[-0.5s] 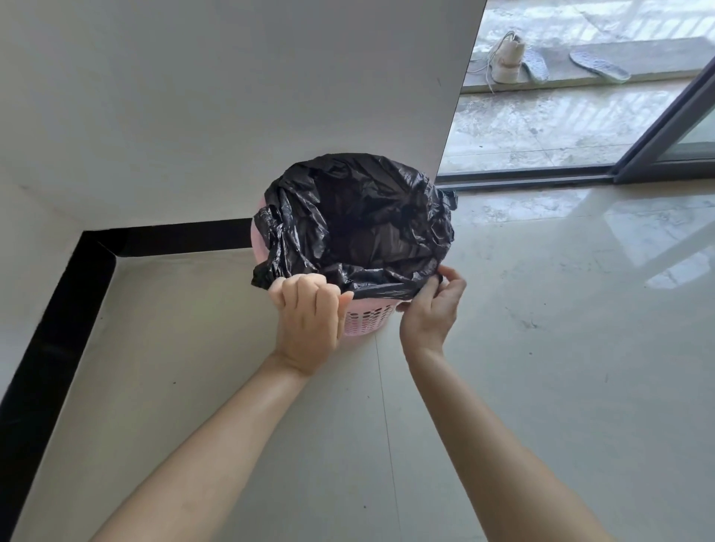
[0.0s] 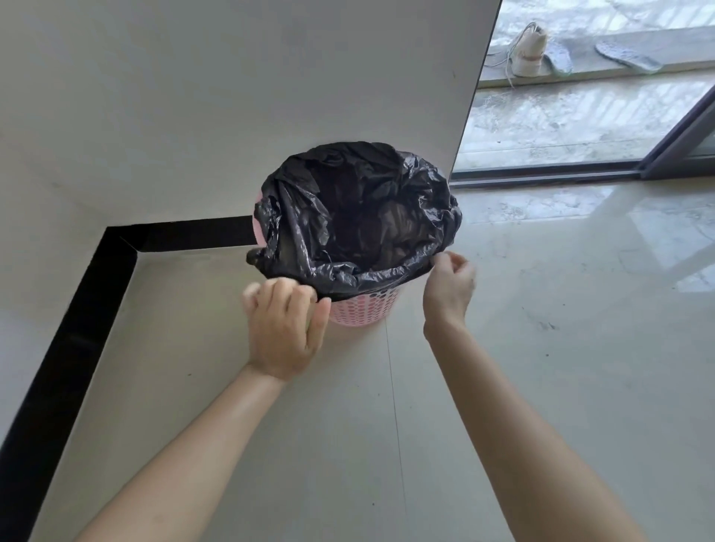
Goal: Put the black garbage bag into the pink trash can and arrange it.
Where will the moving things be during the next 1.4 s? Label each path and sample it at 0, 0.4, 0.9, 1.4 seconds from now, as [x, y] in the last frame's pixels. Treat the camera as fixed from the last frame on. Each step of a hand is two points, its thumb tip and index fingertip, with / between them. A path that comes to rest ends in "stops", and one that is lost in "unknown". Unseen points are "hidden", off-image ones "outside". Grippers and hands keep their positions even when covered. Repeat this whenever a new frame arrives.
black garbage bag: [357, 219] [355, 221] [380, 241] [375, 230]
pink plastic trash can: [362, 304] [355, 307] [372, 332] [370, 317]
left hand: [321, 291]/[306, 297] [289, 235]/[268, 210] [298, 276]/[303, 274] [293, 248]/[284, 203]
right hand: [441, 258]/[441, 255] [433, 225]/[438, 195] [468, 230]/[470, 202] [441, 232]/[436, 238]

